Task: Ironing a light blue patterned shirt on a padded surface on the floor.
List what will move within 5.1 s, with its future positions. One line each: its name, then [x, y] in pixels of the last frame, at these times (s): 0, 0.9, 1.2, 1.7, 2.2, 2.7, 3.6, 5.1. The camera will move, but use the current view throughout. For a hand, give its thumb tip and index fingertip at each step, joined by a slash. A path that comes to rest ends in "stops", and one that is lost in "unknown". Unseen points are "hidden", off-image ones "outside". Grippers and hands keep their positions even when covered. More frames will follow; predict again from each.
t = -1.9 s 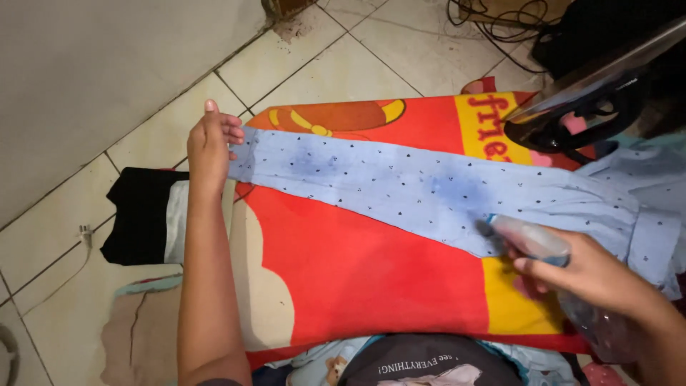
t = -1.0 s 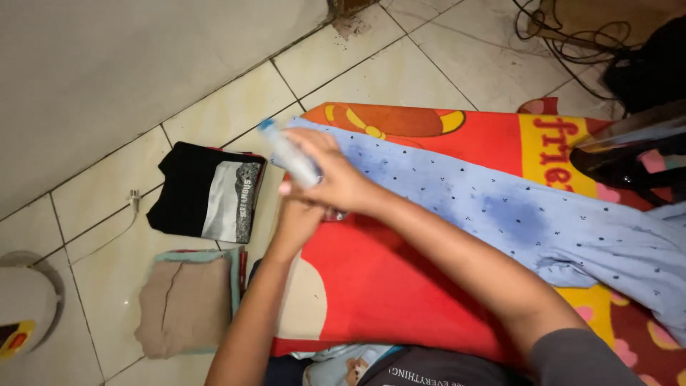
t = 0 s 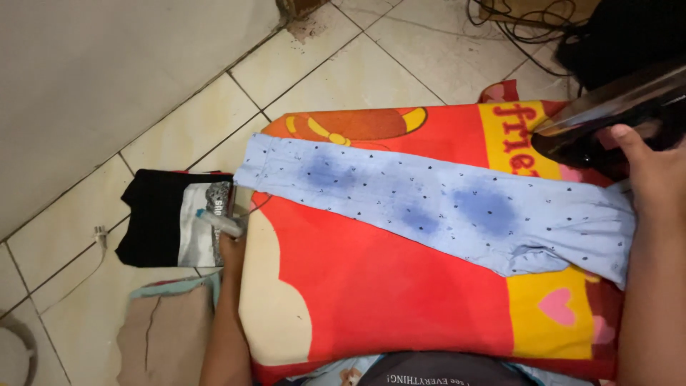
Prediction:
clear spray bottle with blue nozzle: [226, 225] [207, 219] stops
black and silver clothes iron: [613, 123] [376, 203] [329, 167] [350, 190] [346, 184] [338, 175] [356, 188] [315, 177]
light blue patterned shirt: [498, 220] [491, 239] [474, 197] [486, 206] [486, 198] [487, 198] [484, 194] [477, 194]
left hand: [251, 230]/[238, 221] [243, 152]/[232, 166] [258, 152]/[252, 171] [251, 146]/[256, 158] [250, 147]/[251, 154] [257, 148]/[255, 163] [244, 163]/[242, 183] [241, 156]/[239, 175]
right hand: [617, 129]/[656, 110] [358, 193]/[388, 177] [308, 162]/[335, 153] [331, 184]/[361, 176] [326, 178]/[353, 171] [312, 166]/[337, 161] [335, 186]/[366, 179] [294, 165]/[323, 164]

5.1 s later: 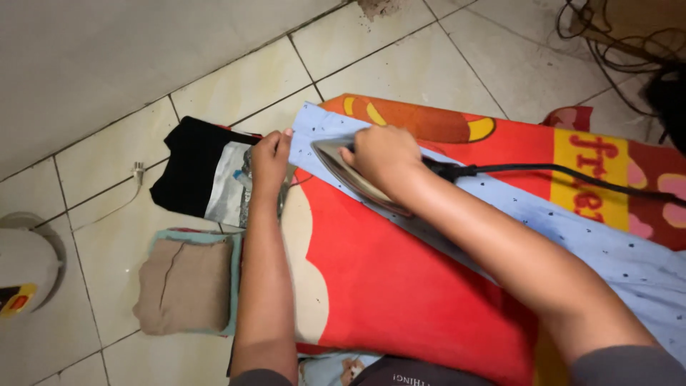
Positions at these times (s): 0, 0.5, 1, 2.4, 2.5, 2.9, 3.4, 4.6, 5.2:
black and silver clothes iron: [370, 172] [398, 166] [388, 170] [401, 211] [398, 201] [480, 212] [477, 226] [567, 182] [584, 201]
light blue patterned shirt: [541, 225] [548, 227] [542, 223] [539, 235] [540, 236] [530, 278] [521, 289] [532, 243] [527, 251]
left hand: [289, 130]/[282, 149] [302, 117]/[295, 131] [301, 115]/[296, 133] [297, 112]/[294, 128] [297, 112]/[293, 128] [298, 110]/[294, 126] [297, 110]/[293, 128] [292, 105]/[284, 116] [296, 110]/[282, 124]
right hand: [344, 152]/[373, 155] [369, 144]/[397, 147] [358, 154]/[390, 158] [368, 196]/[400, 195] [366, 187]/[398, 188] [445, 193]/[477, 194] [449, 209]/[485, 211] [529, 183]/[561, 168] [544, 198]/[573, 186]

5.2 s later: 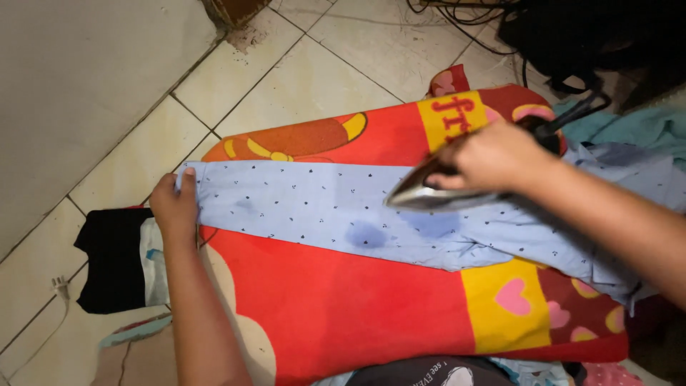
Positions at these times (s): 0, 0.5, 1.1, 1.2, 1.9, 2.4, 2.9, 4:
black and silver clothes iron: [466, 174] [456, 189] [445, 167] [443, 165] [445, 167] [457, 196] [447, 204] [433, 203]
light blue patterned shirt: [456, 225] [451, 236] [461, 227] [460, 226] [472, 228] [460, 243] [469, 244] [469, 237]
left hand: [191, 170]/[183, 188] [187, 169]/[183, 186] [443, 292]/[452, 276] [462, 286]/[475, 265] [470, 297]/[476, 285] [210, 186]/[184, 180] [186, 172]/[179, 191] [185, 172]/[185, 188]
right hand: [432, 183]/[455, 162] [431, 184]/[451, 177] [417, 168]/[433, 146] [434, 188]/[447, 170] [441, 176]/[453, 139] [443, 195]/[452, 182] [434, 205]/[443, 198] [422, 212]/[426, 205]

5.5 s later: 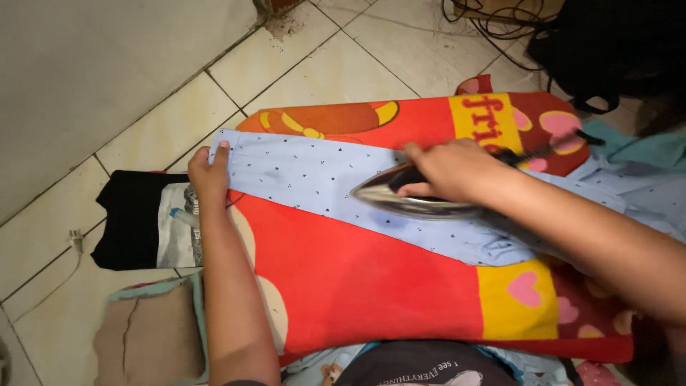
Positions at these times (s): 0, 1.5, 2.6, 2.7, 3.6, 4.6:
black and silver clothes iron: [429, 190] [350, 200] [406, 183] [443, 168] [518, 83] [518, 83]
light blue patterned shirt: [472, 228] [478, 210] [467, 236] [462, 226] [473, 204] [519, 187]
left hand: [224, 142]/[222, 157] [218, 140]/[221, 156] [222, 149]/[221, 159] [224, 147]/[221, 158] [215, 151]/[213, 144] [222, 77]/[222, 78]
right hand: [398, 198]/[411, 162] [336, 184]/[353, 164] [397, 178]/[410, 152] [427, 169]/[442, 144] [529, 140]/[526, 142] unknown

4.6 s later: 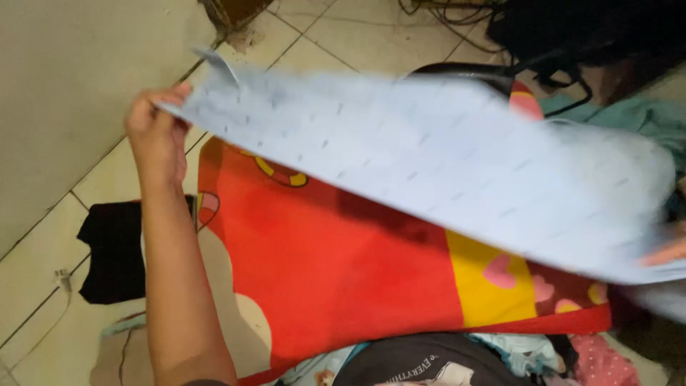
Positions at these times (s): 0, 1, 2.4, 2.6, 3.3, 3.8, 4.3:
black and silver clothes iron: [461, 73] [461, 73] [364, 216] [362, 216] [391, 230] [406, 230] [396, 229]
light blue patterned shirt: [482, 177] [460, 228] [448, 273] [442, 273] [462, 280] stops
left hand: [174, 99]/[173, 101] [193, 159]/[195, 163] [202, 168]/[184, 162] [242, 186]/[226, 188] [328, 257]/[334, 239] [320, 260]/[328, 243] [318, 263]/[327, 246]

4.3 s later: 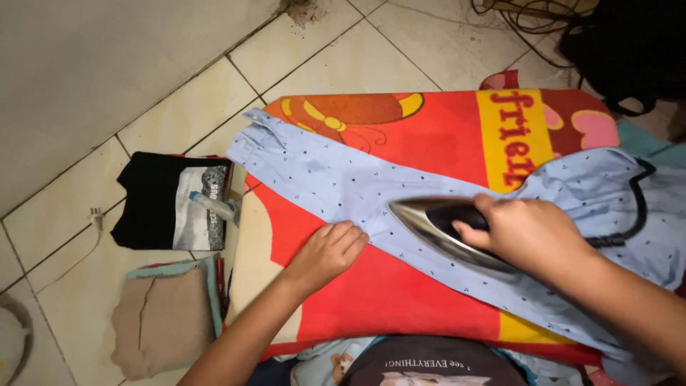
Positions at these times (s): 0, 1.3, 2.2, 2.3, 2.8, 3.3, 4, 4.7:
black and silver clothes iron: [459, 231] [422, 236] [347, 193] [346, 194] [319, 189] [313, 193] [327, 203] [332, 164]
light blue patterned shirt: [498, 287] [494, 297] [501, 223] [503, 223] [494, 222] [497, 223] [496, 227] [499, 215]
left hand: [352, 251]/[362, 236] [302, 195]/[283, 176] [256, 128]/[251, 130] [255, 127]/[252, 130] [239, 126]/[245, 138] [242, 149]/[244, 152] [235, 112]/[244, 136] [257, 111]/[256, 123]
right hand: [459, 233]/[483, 212] [415, 230]/[449, 218] [328, 178]/[360, 170] [328, 180]/[361, 172] [299, 176]/[329, 167] [291, 179]/[322, 168] [304, 190]/[335, 178] [318, 149]/[348, 142]

